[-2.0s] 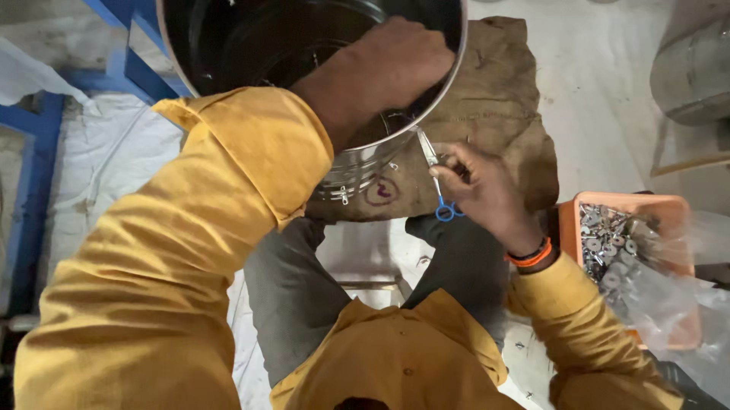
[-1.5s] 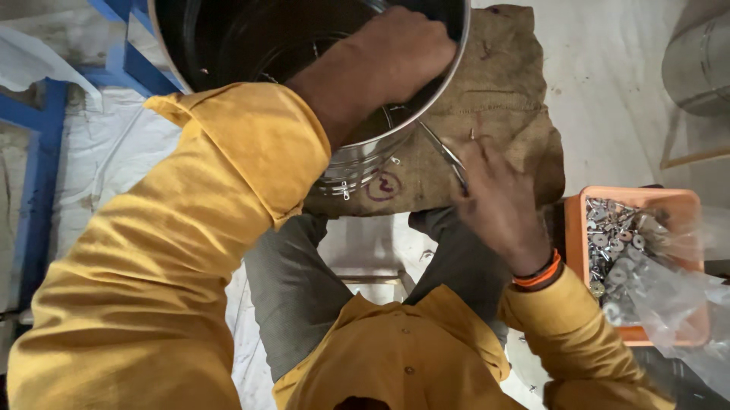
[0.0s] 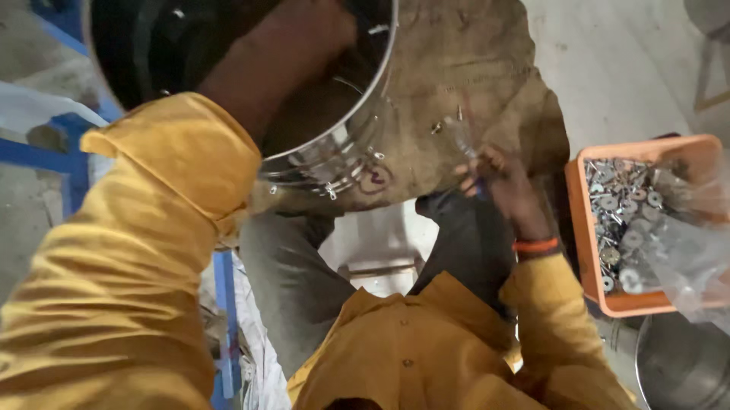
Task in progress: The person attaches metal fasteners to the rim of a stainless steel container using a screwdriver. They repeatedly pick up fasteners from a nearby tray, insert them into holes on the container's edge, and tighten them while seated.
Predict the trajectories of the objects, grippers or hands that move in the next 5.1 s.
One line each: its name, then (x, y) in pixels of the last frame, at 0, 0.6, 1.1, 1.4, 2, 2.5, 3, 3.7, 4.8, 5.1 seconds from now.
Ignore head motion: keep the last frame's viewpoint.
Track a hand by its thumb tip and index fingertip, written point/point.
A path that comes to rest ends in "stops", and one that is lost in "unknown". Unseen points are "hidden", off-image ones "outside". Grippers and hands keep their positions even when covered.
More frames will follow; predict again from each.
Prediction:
stainless steel drum: (251, 74) (250, 69) (252, 63) (251, 67) (260, 68) (267, 51) (283, 63) (294, 64) stops
blue-handled scissors: (471, 162) (476, 137) stops
metal eye bolt fastener: (436, 128) (442, 131) (448, 118) (442, 121) (406, 130) (401, 122) (396, 127) (389, 119) (377, 124) (370, 130)
left hand: (332, 45)/(338, 41) (322, 57)/(331, 51) (337, 56)/(336, 60) (340, 76)/(352, 69) (358, 107)/(384, 86) (357, 115)/(375, 105) (366, 106)/(379, 93) (375, 99)/(392, 78) (381, 111)/(394, 88) (380, 106)/(399, 84)
right hand: (477, 166)/(468, 157) (447, 132)/(443, 132) (448, 125)/(444, 122) (440, 128)/(440, 121) (404, 139)/(407, 128) (395, 131)/(402, 122) (398, 126)/(404, 119) (406, 115)/(400, 113) (392, 118)/(396, 137) (391, 125)/(399, 138)

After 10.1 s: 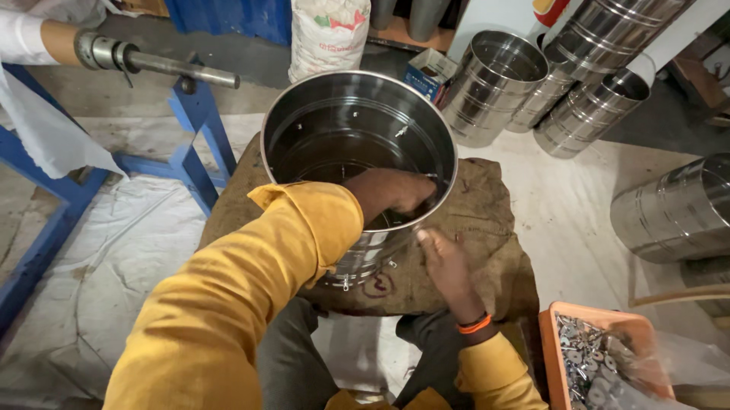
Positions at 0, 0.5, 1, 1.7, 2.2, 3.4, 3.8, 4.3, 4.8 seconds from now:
stainless steel drum: hidden hidden (352, 191) (362, 202) (367, 205) (362, 206) stops
right hand: (421, 233)/(421, 243) (421, 240)/(434, 236) (425, 245)/(437, 233) (427, 236)/(439, 223) (437, 238)/(440, 228) (430, 231)/(420, 248) (420, 246)/(434, 236) (421, 238)/(431, 249) (418, 245)/(431, 232)

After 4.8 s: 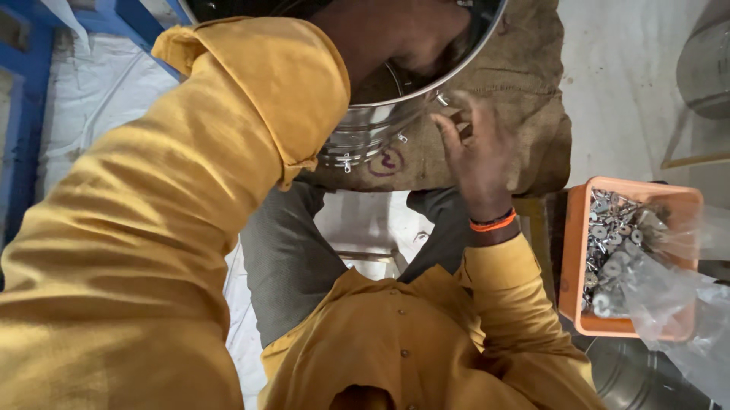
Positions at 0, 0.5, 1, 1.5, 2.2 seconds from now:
stainless steel drum: (354, 54) (354, 51) (354, 52) (355, 55) (334, 16)
metal eye bolt fastener: (441, 99) (441, 99) (440, 100) (440, 97) (453, 75)
left hand: (431, 71)/(439, 48) (432, 71)/(450, 50) (432, 70)/(446, 51) (435, 65)/(450, 48) (284, 70)/(252, 25)
right hand: (434, 115)/(453, 97) (448, 102)/(448, 101) (441, 106)/(450, 95) (438, 101)/(444, 109) (562, 165)/(494, 142)

